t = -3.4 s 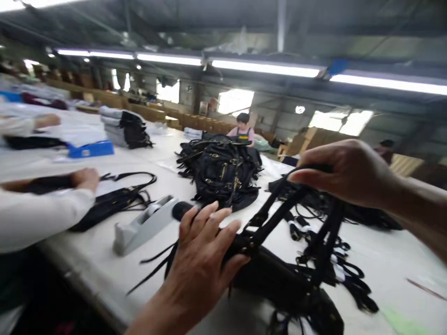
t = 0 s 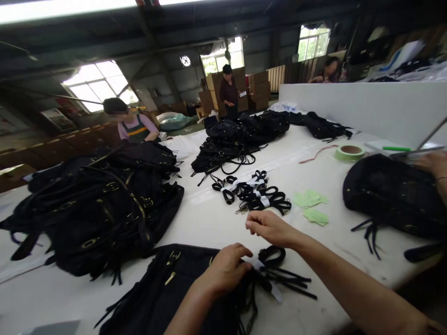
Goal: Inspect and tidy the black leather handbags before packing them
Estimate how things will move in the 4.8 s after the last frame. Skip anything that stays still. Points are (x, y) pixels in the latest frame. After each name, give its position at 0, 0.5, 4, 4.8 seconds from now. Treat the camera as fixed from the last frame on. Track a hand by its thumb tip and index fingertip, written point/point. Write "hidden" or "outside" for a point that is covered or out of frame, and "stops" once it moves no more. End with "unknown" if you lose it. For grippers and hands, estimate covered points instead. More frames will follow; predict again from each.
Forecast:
black leather handbag: (171, 293) (171, 293) (175, 255) (187, 302)
bundled black strap with white wrap: (264, 265) (259, 268) hidden (263, 249)
left hand: (250, 267)/(255, 259) (247, 286)/(256, 287) outside outside
right hand: (247, 223)/(250, 231) (272, 283)/(266, 277) (145, 303)/(119, 310) (165, 272)/(167, 272)

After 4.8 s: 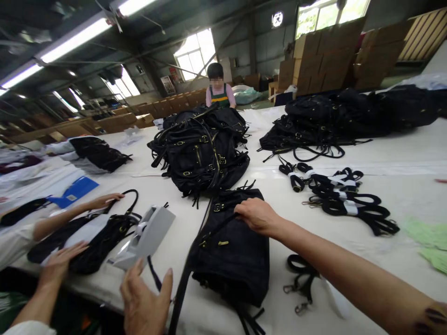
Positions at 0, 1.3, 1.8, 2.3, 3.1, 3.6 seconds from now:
black leather handbag: (234, 247) (283, 261) (257, 266) (252, 243) (251, 238) (246, 248)
left hand: (171, 267)/(149, 256) (267, 273)/(265, 239) (214, 268)/(224, 242) (218, 230)/(209, 242) unknown
right hand: (239, 217)/(238, 217) (256, 229)/(259, 234) (254, 186)/(262, 195) (227, 181)/(228, 185) (236, 256)/(241, 255) (267, 217)/(268, 218)

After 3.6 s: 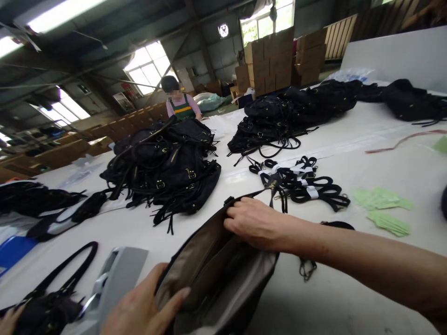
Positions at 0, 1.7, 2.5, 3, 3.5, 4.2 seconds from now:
black leather handbag: (217, 274) hidden hidden (228, 265) (223, 267) (218, 284)
small light green paper slip: hidden hidden (393, 222) (238, 241) hidden hidden
right hand: (234, 231)/(236, 231) (341, 204)/(332, 200) (417, 223)/(409, 229) (250, 234)/(239, 238) (248, 230)/(239, 201) (250, 250)/(252, 254)

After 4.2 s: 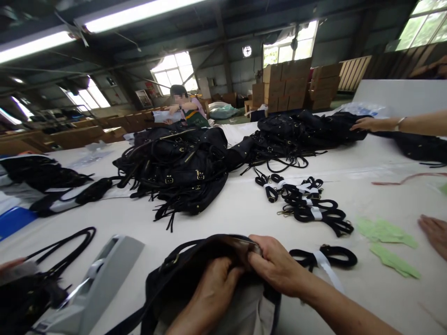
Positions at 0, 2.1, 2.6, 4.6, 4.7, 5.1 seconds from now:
black leather handbag: (213, 288) (237, 233) stops
bundled black strap with white wrap: (321, 258) (289, 246) (286, 252) (295, 272) (295, 272) (290, 270)
left hand: (241, 267)/(247, 270) (282, 264)/(281, 245) (278, 262)/(281, 252) (295, 330)/(296, 315) (293, 332)/(296, 312) (282, 316)/(276, 312)

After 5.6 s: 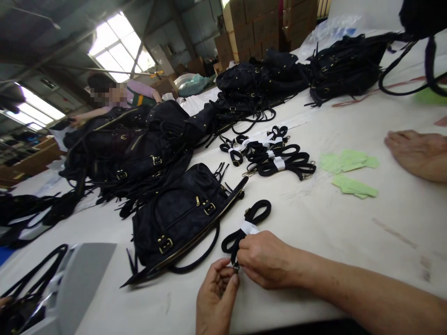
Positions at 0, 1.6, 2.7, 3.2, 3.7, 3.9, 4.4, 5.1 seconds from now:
black leather handbag: (180, 221) (180, 221) (176, 214) (154, 260) (173, 280) (180, 288) (192, 253) (182, 265)
bundled black strap with white wrap: (246, 231) (237, 231) (244, 224) (189, 290) hidden hidden hidden hidden
right hand: (245, 270)/(248, 266) (242, 253)/(235, 242) (238, 239)/(237, 247) unknown

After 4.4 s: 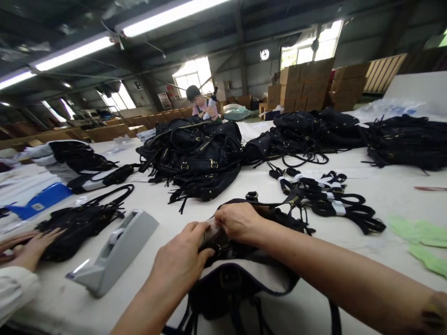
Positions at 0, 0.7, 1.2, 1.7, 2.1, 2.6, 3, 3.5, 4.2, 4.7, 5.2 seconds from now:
black leather handbag: (248, 261) (249, 256) (263, 249) (266, 246) (262, 250) (267, 247) (265, 246) stops
left hand: (208, 250)/(211, 231) (204, 267)/(213, 238) (221, 236)/(218, 228) (215, 246)/(213, 250) (218, 245)/(211, 249) (211, 245)/(211, 254) (210, 252)/(209, 259) (210, 257)/(211, 258) (212, 258)/(216, 253) (205, 258)/(207, 261) (203, 247)/(210, 247)
right hand: (223, 225)/(221, 228) (231, 233)/(235, 248) (237, 236)/(240, 244) (230, 243)/(233, 253) (230, 242)/(233, 252) (225, 251)/(230, 262) (225, 253)/(230, 266) (226, 253)/(232, 264) (219, 252)/(223, 265) (224, 240)/(227, 251) (223, 238)/(217, 246)

